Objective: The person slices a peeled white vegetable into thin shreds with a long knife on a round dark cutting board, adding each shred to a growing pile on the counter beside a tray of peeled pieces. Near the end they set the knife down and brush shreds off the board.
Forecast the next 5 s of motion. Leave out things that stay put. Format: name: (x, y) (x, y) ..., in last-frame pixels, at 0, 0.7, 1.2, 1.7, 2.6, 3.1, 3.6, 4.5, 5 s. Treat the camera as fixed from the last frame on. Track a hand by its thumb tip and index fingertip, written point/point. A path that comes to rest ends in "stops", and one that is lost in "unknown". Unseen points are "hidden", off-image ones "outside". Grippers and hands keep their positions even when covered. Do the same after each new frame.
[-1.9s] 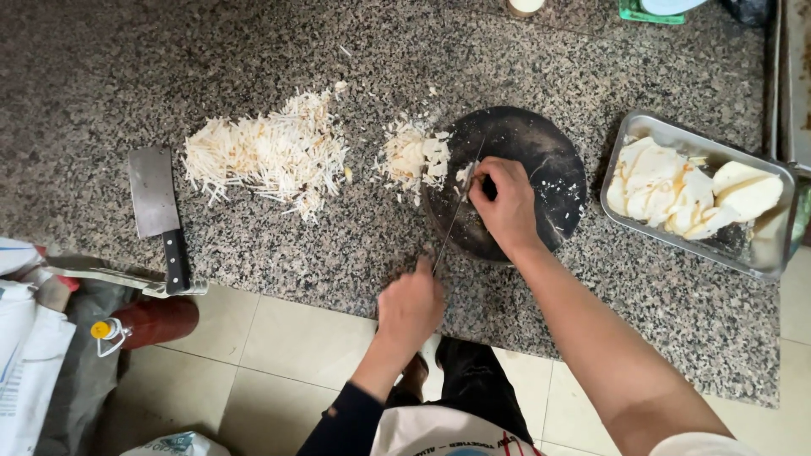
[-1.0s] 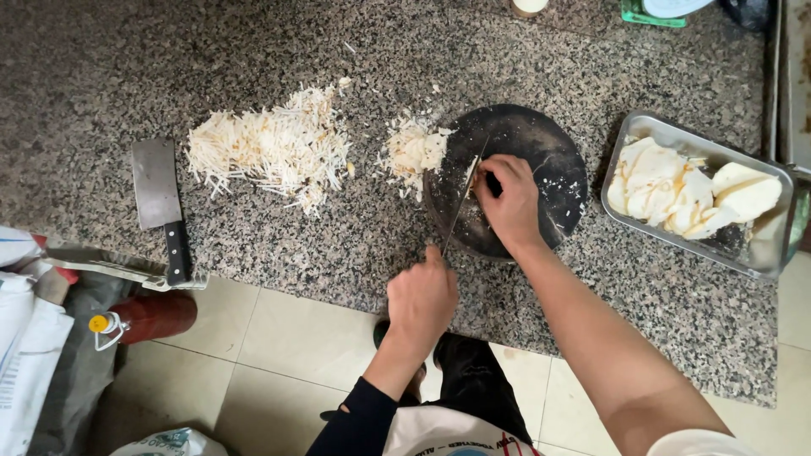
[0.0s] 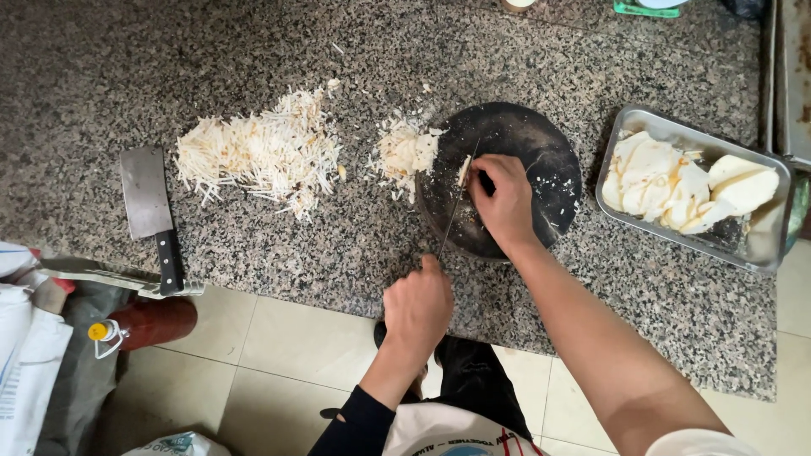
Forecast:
left hand: (440, 273)/(426, 271) (444, 263)/(432, 264) (439, 274)/(426, 268) (433, 287)/(422, 284) (439, 274)/(426, 274) (444, 263)/(432, 266) (446, 261)/(433, 264) (442, 268)/(431, 269) (425, 280)/(418, 278)

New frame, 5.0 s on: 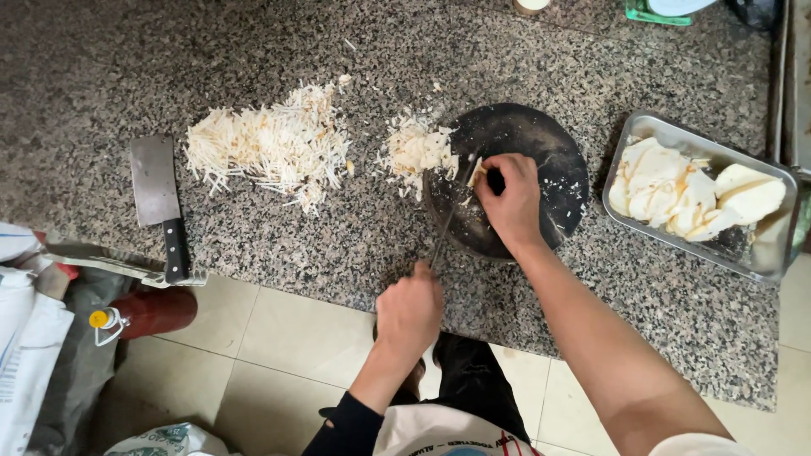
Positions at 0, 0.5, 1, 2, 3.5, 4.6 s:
long thin knife: (447, 223) (460, 219) (460, 217) (459, 223) (464, 213) (461, 219)
left hand: (430, 276)/(422, 274) (444, 273)/(432, 271) (447, 272)/(434, 271) (443, 277)/(433, 275) (448, 267)/(439, 268) (443, 275)/(435, 272)

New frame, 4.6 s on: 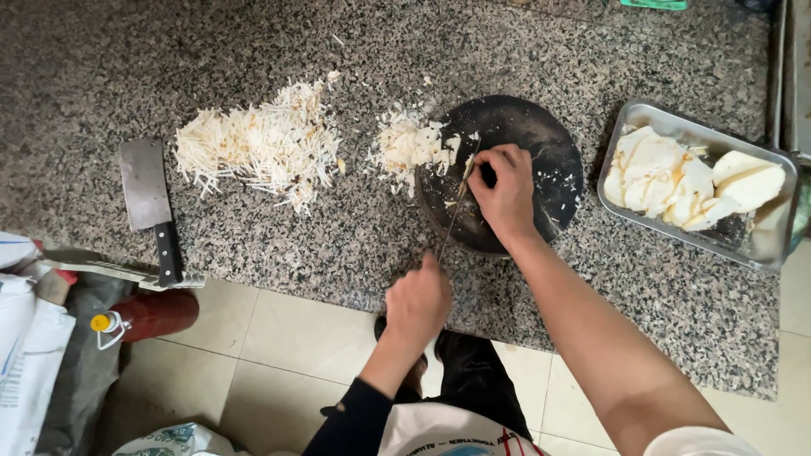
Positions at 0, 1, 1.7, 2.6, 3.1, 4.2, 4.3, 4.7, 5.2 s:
long thin knife: (454, 217) (455, 215) (455, 211) (450, 227) (458, 213) (451, 226) (454, 221) (445, 230) (453, 220)
left hand: (437, 274)/(430, 270) (436, 267)/(428, 266) (440, 269)/(430, 265) (435, 291)/(422, 282) (442, 265)/(432, 263) (437, 286)/(427, 278) (441, 277)/(431, 274) (428, 295)/(418, 289) (436, 273)/(426, 266)

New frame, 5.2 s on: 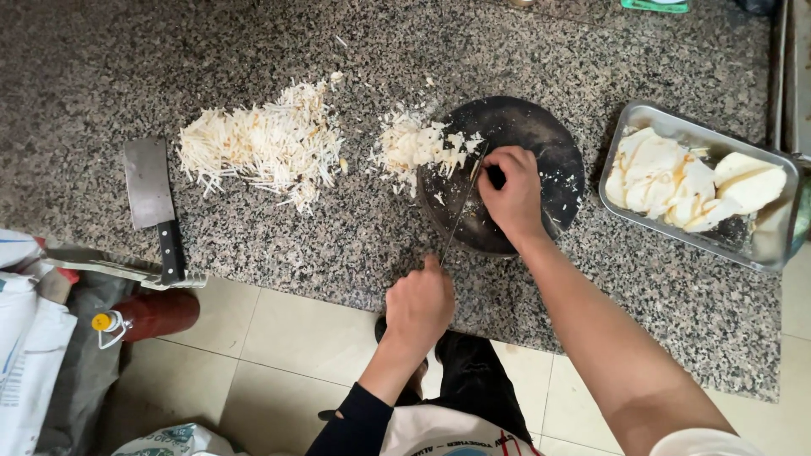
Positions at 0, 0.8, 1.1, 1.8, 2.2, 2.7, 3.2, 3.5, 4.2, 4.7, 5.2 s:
long thin knife: (456, 220) (457, 223) (459, 216) (447, 231) (456, 223) (458, 217) (460, 215) (455, 226) (441, 223) (453, 234) (497, 236)
small white vegetable piece: (482, 170) (483, 169) (481, 169) (477, 172) (481, 171) (482, 168) (480, 169) (479, 170) (475, 183) (492, 187) (492, 187)
left hand: (439, 273)/(429, 266) (442, 281)/(432, 279) (442, 273)/(433, 270) (431, 294)/(422, 291) (438, 277)/(429, 274) (443, 272)/(432, 267) (443, 270)/(433, 272) (439, 283)/(429, 281) (422, 277)/(413, 272) (434, 280)/(420, 285) (456, 274)/(445, 270)
right hand: (484, 172)/(488, 166) (483, 171)/(489, 167) (482, 171)/(488, 168) (483, 170)/(489, 168) (484, 171)/(489, 167) (483, 171)/(487, 167) (483, 169)/(488, 167) (481, 169)/(487, 166) (481, 168)/(488, 166) (539, 143)/(530, 139) (559, 132)/(551, 129)

